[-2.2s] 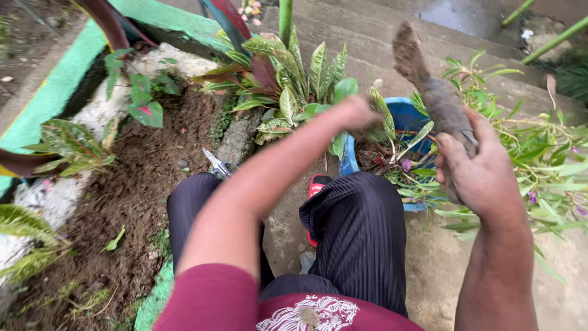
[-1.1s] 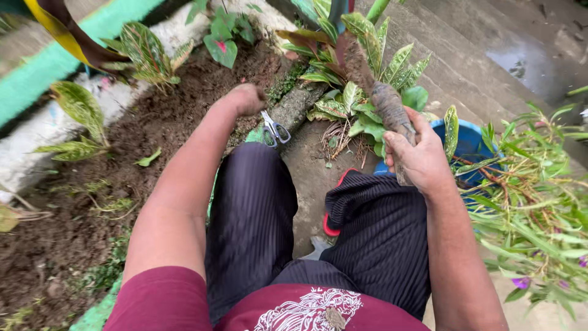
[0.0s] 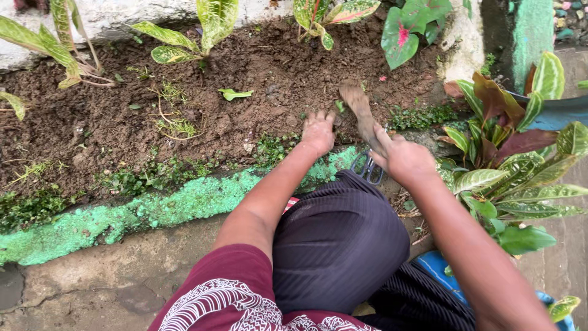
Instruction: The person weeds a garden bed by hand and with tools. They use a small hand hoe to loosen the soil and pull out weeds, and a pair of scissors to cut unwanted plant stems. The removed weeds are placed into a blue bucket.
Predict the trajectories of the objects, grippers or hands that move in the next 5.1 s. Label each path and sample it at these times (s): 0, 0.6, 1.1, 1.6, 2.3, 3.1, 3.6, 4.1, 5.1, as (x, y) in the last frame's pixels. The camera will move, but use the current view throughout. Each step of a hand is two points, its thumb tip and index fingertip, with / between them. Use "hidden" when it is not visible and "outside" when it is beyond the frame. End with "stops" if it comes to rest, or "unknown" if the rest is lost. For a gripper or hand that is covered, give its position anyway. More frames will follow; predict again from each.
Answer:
muddy hand hoe with wrapped handle: (367, 122) (329, 136) (317, 138) (321, 142) (389, 134) (424, 124) (441, 115) (465, 129) (470, 154)
left hand: (334, 132)/(334, 107) (268, 133)/(263, 105) (276, 121)/(274, 102) (276, 106)/(276, 85) (350, 138)/(349, 122) (349, 145)/(352, 139) (349, 147)/(354, 141) (350, 146)/(356, 140) (398, 117)/(406, 114)
right hand: (370, 155)/(377, 125) (343, 166)/(342, 139) (342, 166)/(330, 140) (342, 170)/(335, 147) (395, 153)/(404, 139) (421, 156)/(440, 134) (444, 138)/(455, 125) (466, 142)/(467, 136) (485, 190)/(475, 154)

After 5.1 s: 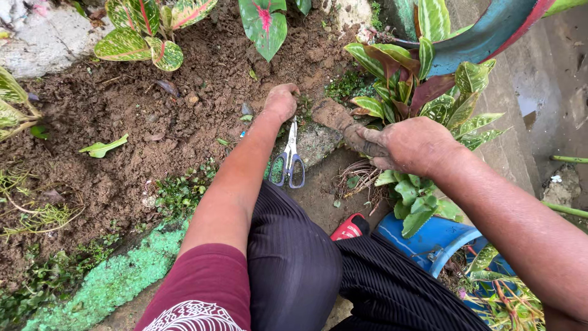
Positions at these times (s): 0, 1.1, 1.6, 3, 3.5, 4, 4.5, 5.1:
muddy hand hoe with wrapped handle: (352, 131) (343, 132) (342, 130) (362, 145) (359, 147) (394, 118) (378, 89) (363, 100)
left hand: (292, 101)/(300, 95) (293, 96)/(301, 94) (294, 96)/(303, 87) (297, 103)/(298, 97) (296, 111)/(294, 111) (300, 118)/(300, 114) (292, 113)/(295, 104) (315, 128)/(326, 109)
right hand: (376, 165)/(358, 130) (360, 158)/(349, 126) (353, 165)/(350, 131) (382, 180)/(378, 145) (375, 186)/(374, 150) (415, 143)/(408, 132) (387, 108)/(384, 98) (384, 114)/(373, 120)

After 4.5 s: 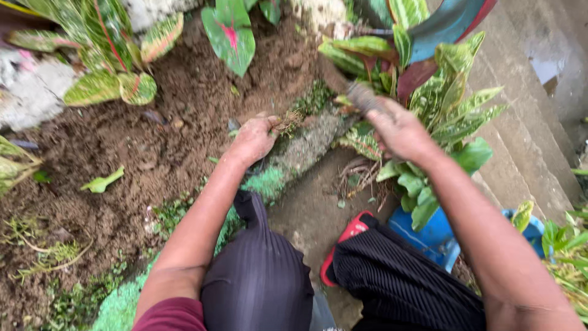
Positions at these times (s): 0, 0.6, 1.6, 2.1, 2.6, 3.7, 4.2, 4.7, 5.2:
muddy hand hoe with wrapped handle: (360, 96) (346, 109) (318, 142) (297, 145) (265, 184) (257, 197) (227, 195) (212, 199) (191, 220)
blue-handled scissors: (272, 174) (272, 174) (260, 206) (236, 219) (183, 249) stops
left hand: (277, 129)/(281, 119) (301, 143)/(311, 122) (273, 197)/(273, 176) (262, 191)/(266, 176) (207, 184)/(204, 172) (177, 188)/(166, 180) (165, 178)/(165, 174) (164, 173)/(165, 169) (147, 224)/(157, 217)
right hand: (371, 115)/(369, 103) (370, 122)/(361, 127) (330, 174)/(336, 139) (311, 163)/(316, 135) (286, 206)/(275, 175) (277, 222)/(276, 189) (245, 214)/(237, 182) (231, 213)/(221, 188) (234, 231)/(208, 210)

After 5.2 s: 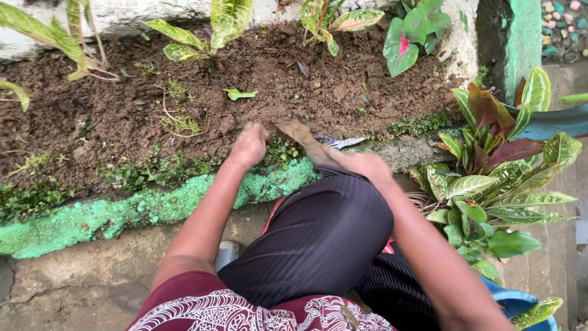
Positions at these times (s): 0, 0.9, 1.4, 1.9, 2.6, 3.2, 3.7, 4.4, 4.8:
muddy hand hoe with wrapped handle: (312, 149) (305, 130) (292, 143) (284, 127) (409, 149) (473, 181) (507, 195) (519, 189) (530, 164)
left hand: (258, 139)/(265, 139) (264, 139)/(262, 140) (259, 146)/(256, 144) (270, 152)/(267, 146) (324, 107)/(324, 97) (496, 143)/(487, 80) (469, 122)/(456, 64) (445, 55)/(440, 47) (437, 23)/(426, 11)
right hand: (340, 175)/(328, 149) (320, 155)/(326, 131) (313, 165)/(315, 136) (301, 145)/(304, 126) (421, 166)/(406, 170) (456, 204)/(491, 179) (488, 232)/(524, 203) (507, 230)/(535, 201) (515, 209)/(530, 180)

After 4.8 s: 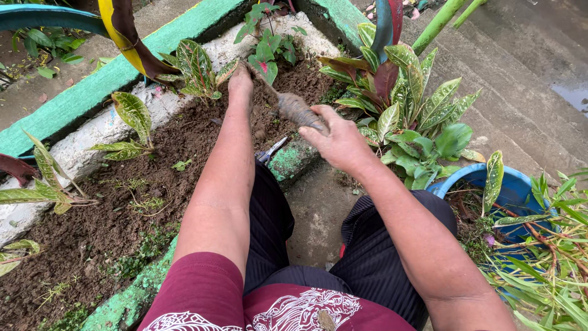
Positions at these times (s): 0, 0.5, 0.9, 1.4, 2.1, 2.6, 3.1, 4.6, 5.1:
muddy hand hoe with wrapped handle: (288, 103) (281, 107) (279, 106) (278, 105) (291, 100) (290, 103) (291, 105) (338, 161) (341, 152)
left hand: (242, 71)/(238, 69) (241, 64)/(242, 62) (255, 60)/(255, 70) (258, 65)/(261, 72) (265, 72)/(270, 80) (272, 78)/(273, 86) (276, 77)/(270, 74) (282, 116)/(281, 113) (270, 116)/(267, 113)
right hand: (301, 132)/(313, 110) (290, 133)/(303, 110) (286, 133)/(300, 109) (284, 135)/(299, 111) (297, 120)/(313, 106) (299, 123)/(314, 107) (296, 124)/(313, 108) (338, 202)/(348, 174) (332, 184)/(339, 162)

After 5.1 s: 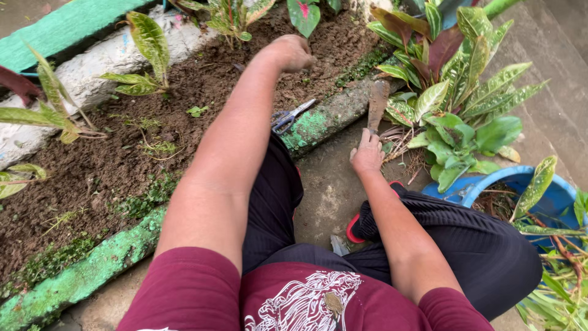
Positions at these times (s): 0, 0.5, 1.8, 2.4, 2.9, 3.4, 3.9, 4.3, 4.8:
muddy hand hoe with wrapped handle: (375, 120) (366, 140) stops
blue-handled scissors: (290, 116) hidden (291, 133) (307, 61) (281, 89) (176, 119) (119, 154) (124, 139) (126, 129)
left hand: (310, 64)/(306, 60) (322, 57)/(321, 58) (304, 85)/(298, 82) (311, 85)/(297, 44) (294, 69)/(300, 54) (215, 120)/(195, 89) (139, 156)/(139, 155) (156, 152)/(138, 146) (166, 158)/(155, 155)
right hand: (354, 151)/(366, 130) (343, 124)/(347, 120) (285, 151)/(276, 142) (343, 52)/(339, 40) (325, 77)/(321, 46) (233, 101)/(232, 83) (197, 162)/(203, 131) (199, 158)/(204, 135) (194, 159)/(200, 134)

